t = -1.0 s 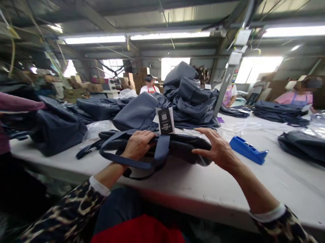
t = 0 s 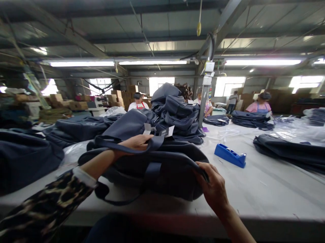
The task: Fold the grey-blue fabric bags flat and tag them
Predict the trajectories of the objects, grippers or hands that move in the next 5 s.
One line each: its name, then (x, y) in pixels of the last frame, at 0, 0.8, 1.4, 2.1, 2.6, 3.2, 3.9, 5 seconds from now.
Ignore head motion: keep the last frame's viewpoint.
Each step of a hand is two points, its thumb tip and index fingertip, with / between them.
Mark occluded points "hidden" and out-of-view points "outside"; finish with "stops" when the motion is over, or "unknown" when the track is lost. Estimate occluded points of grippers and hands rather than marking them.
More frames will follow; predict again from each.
grey-blue fabric bag with hang tags: (150, 169) (155, 168) (158, 170) (161, 175) (163, 174) (165, 176) (162, 175) (153, 191)
left hand: (157, 146)/(155, 147) (163, 143)/(160, 144) (160, 146)/(163, 145) (158, 143)/(160, 144) (156, 146)/(158, 146) (158, 142)/(158, 141) (158, 148)/(159, 145) (167, 150)/(163, 148)
right hand: (197, 172)/(195, 168) (191, 164)/(193, 165) (192, 157)/(195, 159) (193, 161)/(195, 161) (193, 161)/(195, 161) (193, 161)/(194, 160) (192, 153)/(195, 155) (185, 156)/(187, 161)

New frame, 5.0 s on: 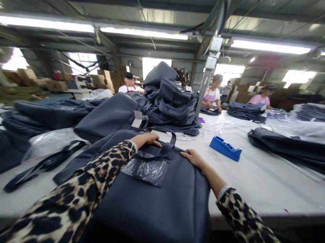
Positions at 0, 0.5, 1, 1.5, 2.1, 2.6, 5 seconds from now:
grey-blue fabric bag with hang tags: (145, 189) (140, 172) (150, 169) (153, 172) (148, 171) (148, 169) (160, 176)
left hand: (163, 144)/(158, 141) (186, 183)/(188, 169) (185, 181)/(188, 166) (184, 207)/(190, 188) (186, 202)/(188, 184) (187, 205)/(191, 189) (138, 206)/(145, 194)
right hand: (183, 152)/(185, 157) (181, 160)/(183, 158) (198, 180)/(197, 170) (202, 207)/(201, 191) (204, 184)/(207, 179) (193, 177)/(194, 165) unknown

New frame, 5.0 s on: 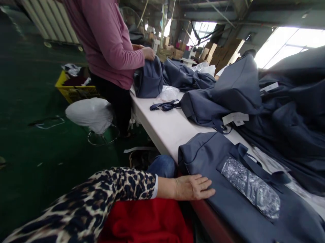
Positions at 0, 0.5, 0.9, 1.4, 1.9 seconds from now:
left hand: (203, 191)/(213, 189) (197, 178)/(206, 177) (193, 183)/(200, 180) stops

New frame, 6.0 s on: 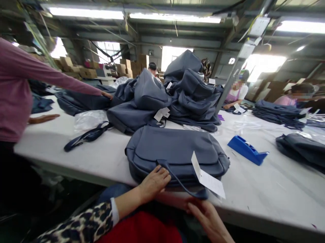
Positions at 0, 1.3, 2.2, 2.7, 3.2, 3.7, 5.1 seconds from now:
left hand: (166, 185)/(168, 181) (195, 168)/(195, 168) (191, 161)/(194, 166) (193, 160)/(193, 166) (193, 162)/(192, 166) (189, 157)/(189, 161) (169, 146)/(169, 149)
right hand: (188, 202)/(183, 201) (207, 170)/(202, 164) (191, 163)/(195, 164) (193, 157)/(198, 162) (196, 180)/(196, 188) (198, 183)/(196, 188) (186, 155)/(188, 154)

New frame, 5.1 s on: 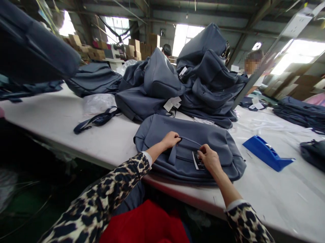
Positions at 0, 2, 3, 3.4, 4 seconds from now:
grey-blue fabric bag with hang tags: (189, 148) (170, 142) (196, 149) (194, 147) (182, 148)
left hand: (179, 140)/(180, 143) (147, 142)/(147, 140) (155, 152)/(156, 140) (152, 152)/(154, 141) (160, 153)/(166, 146)

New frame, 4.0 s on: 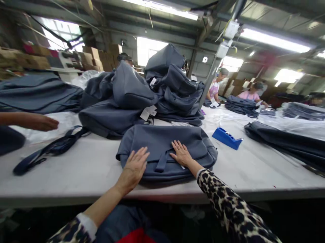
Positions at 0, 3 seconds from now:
left hand: (146, 163)/(152, 154) (179, 192)/(185, 180)

